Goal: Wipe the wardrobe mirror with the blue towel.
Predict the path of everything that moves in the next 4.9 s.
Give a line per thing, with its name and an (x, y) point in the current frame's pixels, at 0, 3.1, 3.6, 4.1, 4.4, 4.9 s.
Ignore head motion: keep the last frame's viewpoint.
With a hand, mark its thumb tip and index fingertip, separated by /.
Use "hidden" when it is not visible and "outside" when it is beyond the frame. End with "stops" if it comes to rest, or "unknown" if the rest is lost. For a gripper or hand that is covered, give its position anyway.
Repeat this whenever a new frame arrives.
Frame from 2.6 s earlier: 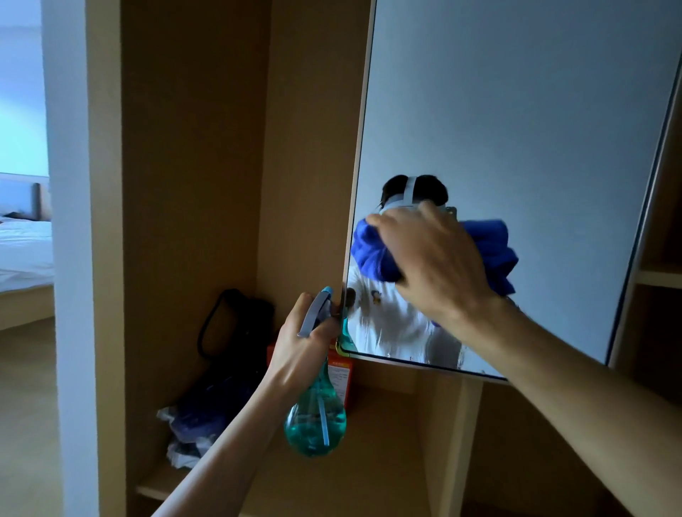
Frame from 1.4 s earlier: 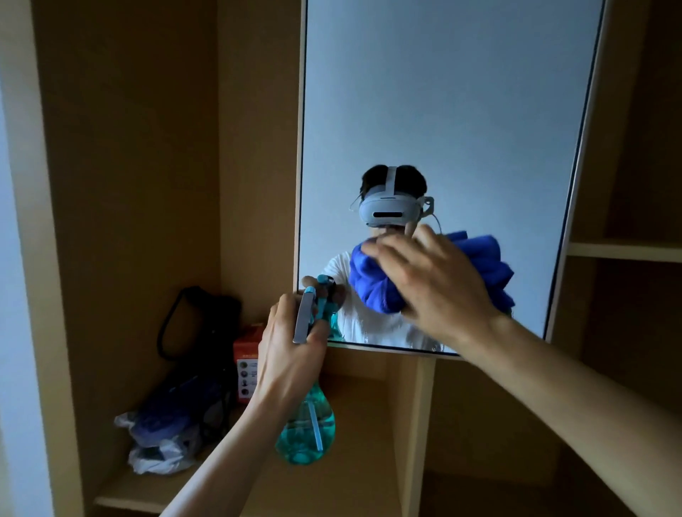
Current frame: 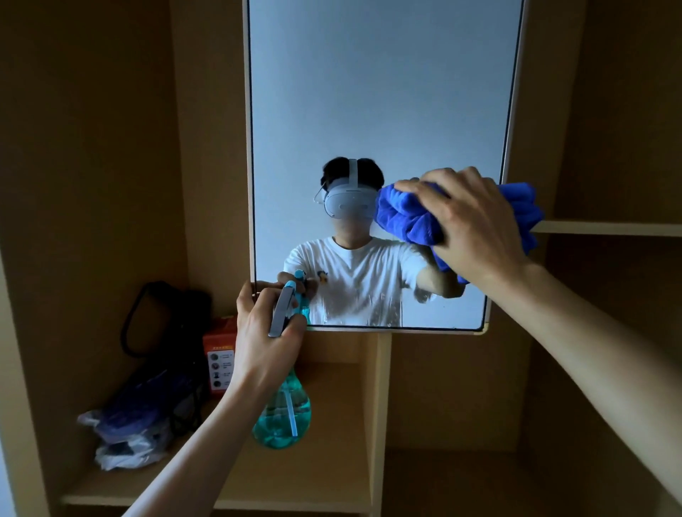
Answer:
blue towel: (460, 222) (489, 266) (381, 262) (315, 267) (313, 318) (359, 283)
teal spray bottle: (282, 384) hidden hidden (240, 388) (238, 388) (225, 406)
right hand: (430, 220)/(408, 188) (485, 252)/(500, 208) (355, 256)/(357, 202) (288, 268)/(260, 235) (281, 317)/(265, 293) (325, 295)/(303, 253)

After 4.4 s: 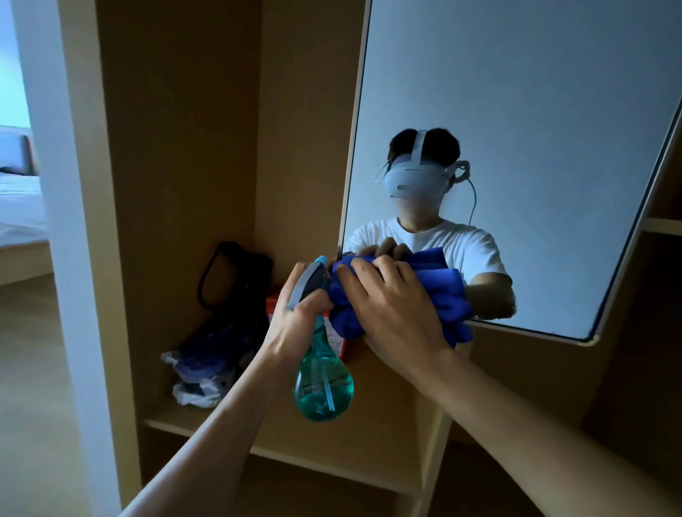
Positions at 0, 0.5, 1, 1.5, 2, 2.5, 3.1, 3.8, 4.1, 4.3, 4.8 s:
blue towel: (401, 300) (455, 270) (444, 318) (462, 281) (423, 314) (506, 277) (520, 327) (529, 325) (526, 331) (527, 327) (594, 295)
teal spray bottle: (322, 358) (307, 372) (338, 374) (339, 376) (331, 375) (350, 392) (366, 403) (375, 393) (382, 408) (425, 428) (460, 442)
left hand: (331, 308)/(322, 296) (336, 318)/(325, 309) (361, 324)/(369, 293) (358, 323)/(359, 303) (349, 324)/(350, 306) (377, 341)/(378, 315) (389, 341)/(390, 324) (396, 333)/(388, 319) (408, 347)/(400, 324) (450, 373)/(440, 339) (491, 392)/(476, 346)
right hand: (368, 294)/(352, 267) (413, 278)/(398, 230) (415, 315)/(390, 283) (427, 285)/(409, 244) (392, 321)/(371, 304) (472, 279)/(450, 234) (484, 336)/(453, 296) (491, 333)/(466, 292) (487, 342)/(463, 303) (493, 341)/(465, 302) (546, 309)/(525, 263)

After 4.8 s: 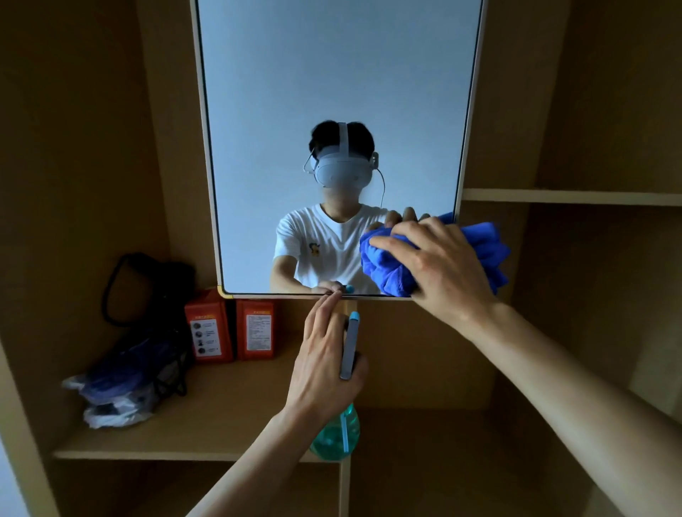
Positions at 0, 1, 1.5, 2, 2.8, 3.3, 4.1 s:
blue towel: (435, 259) (436, 312) (388, 331) (394, 377) (427, 312) (285, 309) (314, 314)
teal spray bottle: (338, 403) (335, 393) (278, 393) (258, 420) (235, 366) (223, 358) (215, 364)
left hand: (361, 355)/(353, 318) (357, 345)/(353, 308) (303, 321)/(303, 308) (280, 329)/(278, 321) (247, 303)/(243, 288) (212, 281)/(215, 289) (209, 280)/(211, 291)
right hand: (405, 276)/(380, 239) (413, 319)/(391, 281) (392, 317)/(381, 283) (379, 353)/(393, 331) (397, 305)/(385, 278) (254, 328)/(237, 288) (287, 317)/(273, 285)

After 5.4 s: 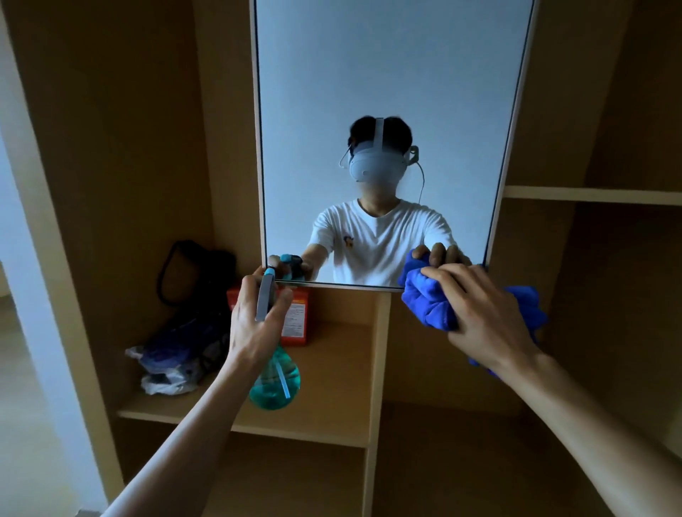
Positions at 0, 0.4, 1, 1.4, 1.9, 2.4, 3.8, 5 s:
blue towel: (473, 309) (376, 259) outside outside outside outside outside (309, 61)
teal spray bottle: (273, 354) (249, 321) (210, 20) outside outside outside outside (209, 91)
left hand: (290, 288)/(278, 277) (267, 257)/(257, 255) outside outside outside outside outside (248, 73)/(255, 69)
right hand: (447, 311)/(425, 272) (346, 269)/(325, 231) (332, 6)/outside outside outside outside outside (282, 77)/(269, 52)

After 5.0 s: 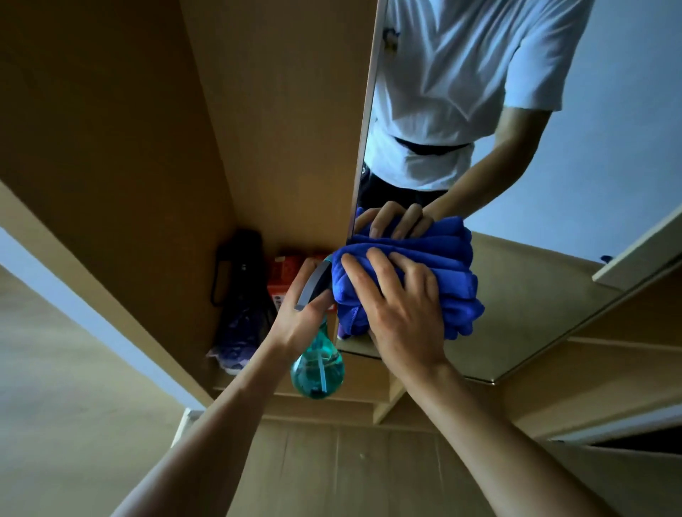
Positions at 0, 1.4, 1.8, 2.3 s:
blue towel: (405, 288) (386, 364) (432, 288) outside
teal spray bottle: (318, 343) (317, 370) (332, 309) (349, 88)
left hand: (340, 288)/(343, 270) (332, 343)/(334, 316) (350, 260)/(347, 238) outside
right hand: (373, 286)/(358, 256) (362, 372)/(356, 332) (397, 302)/(392, 234) (584, 3)/outside

